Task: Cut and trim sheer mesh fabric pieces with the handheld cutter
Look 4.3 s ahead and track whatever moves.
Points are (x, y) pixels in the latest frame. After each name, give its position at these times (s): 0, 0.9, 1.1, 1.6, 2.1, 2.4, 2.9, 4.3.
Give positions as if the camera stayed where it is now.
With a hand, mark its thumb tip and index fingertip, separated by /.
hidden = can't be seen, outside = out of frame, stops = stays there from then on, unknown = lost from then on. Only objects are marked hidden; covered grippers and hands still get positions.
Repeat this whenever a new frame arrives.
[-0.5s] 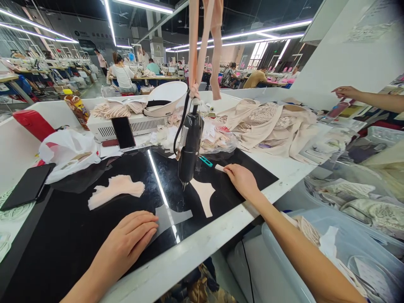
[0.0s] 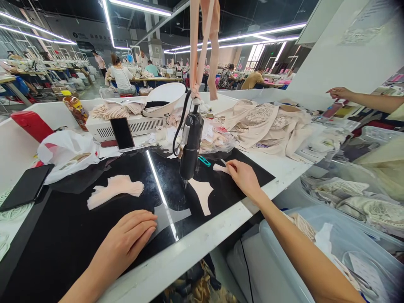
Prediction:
sheer mesh fabric piece: hidden (230, 172) (232, 173) (225, 179) (227, 178) (246, 165) (263, 179) (180, 257)
sheer mesh fabric piece: hidden (236, 180) (237, 181) (229, 184) (228, 183) (233, 185) (239, 186) (244, 219)
left hand: (152, 231)/(157, 226) (151, 231)/(156, 225) (151, 230)/(156, 225) (205, 222)/(209, 217) (229, 199)/(227, 193) (228, 199)/(226, 195) (233, 199)/(234, 199) (158, 246)/(151, 253)
right hand: (224, 167)/(226, 162) (231, 163)/(230, 161) (231, 164)/(229, 163) (224, 174)/(224, 174) (226, 173)/(225, 176) (256, 155)/(253, 157) (265, 172)/(259, 171) unknown

